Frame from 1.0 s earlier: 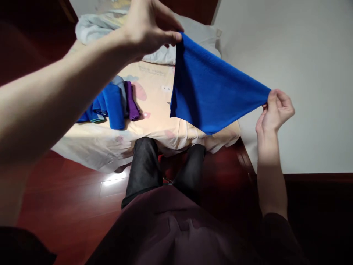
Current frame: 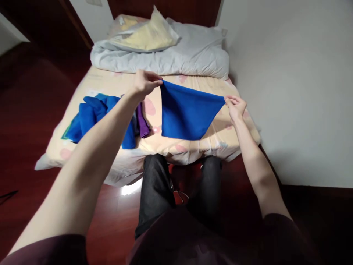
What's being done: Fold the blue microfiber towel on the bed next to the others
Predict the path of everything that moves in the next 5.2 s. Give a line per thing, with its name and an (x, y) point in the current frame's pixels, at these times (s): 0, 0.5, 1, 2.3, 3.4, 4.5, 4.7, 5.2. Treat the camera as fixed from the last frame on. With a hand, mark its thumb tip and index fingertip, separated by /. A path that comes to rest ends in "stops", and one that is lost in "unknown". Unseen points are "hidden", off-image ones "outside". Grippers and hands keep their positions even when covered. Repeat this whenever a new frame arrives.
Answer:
blue microfiber towel: (189, 109) (184, 120) (183, 126) (184, 130) (183, 129) (179, 121) stops
left hand: (171, 80)/(161, 79) (165, 128)/(164, 128) (165, 142)/(162, 138) (169, 125)/(166, 128) (167, 112)/(165, 112) (172, 108)/(170, 101) (181, 118)/(178, 112) (181, 123)/(179, 116)
right hand: (223, 94)/(227, 97) (206, 132)/(208, 132) (201, 142)/(206, 143) (198, 133)/(203, 132) (198, 114)/(198, 115) (190, 109)/(189, 104) (179, 117)/(178, 111) (179, 120)/(177, 115)

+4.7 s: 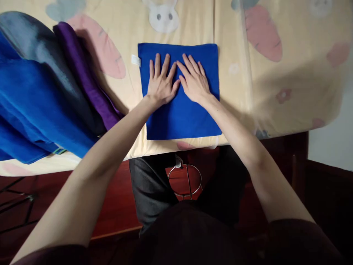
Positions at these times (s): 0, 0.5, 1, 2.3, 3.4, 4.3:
blue microfiber towel: (181, 91) (181, 91) (181, 91) (184, 110) (180, 115) (178, 121)
left hand: (185, 82)/(177, 62) (185, 93)/(180, 73) (186, 123)/(182, 107) (153, 148)/(152, 138) (145, 148)/(149, 143) (146, 148)/(145, 142)
right hand: (180, 76)/(176, 59) (180, 88)/(175, 71) (186, 118)/(186, 102) (218, 138)/(215, 133) (216, 141)/(216, 139) (217, 137)/(214, 130)

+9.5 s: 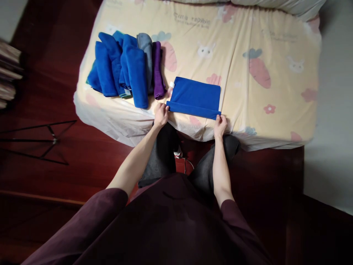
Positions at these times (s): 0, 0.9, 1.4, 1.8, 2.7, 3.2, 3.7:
blue microfiber towel: (195, 98) (195, 100) (196, 99) (196, 99) (195, 101) (194, 106) (194, 106)
left hand: (168, 105)/(167, 110) (170, 107)/(168, 107) (178, 116)/(178, 106) (172, 116)/(177, 104) (169, 110)/(173, 105) (170, 106)/(171, 104) (169, 106)/(171, 105)
right hand: (219, 115)/(217, 117) (219, 115)/(219, 114) (207, 118)/(209, 113) (212, 121)/(211, 111) (216, 116)/(215, 113) stops

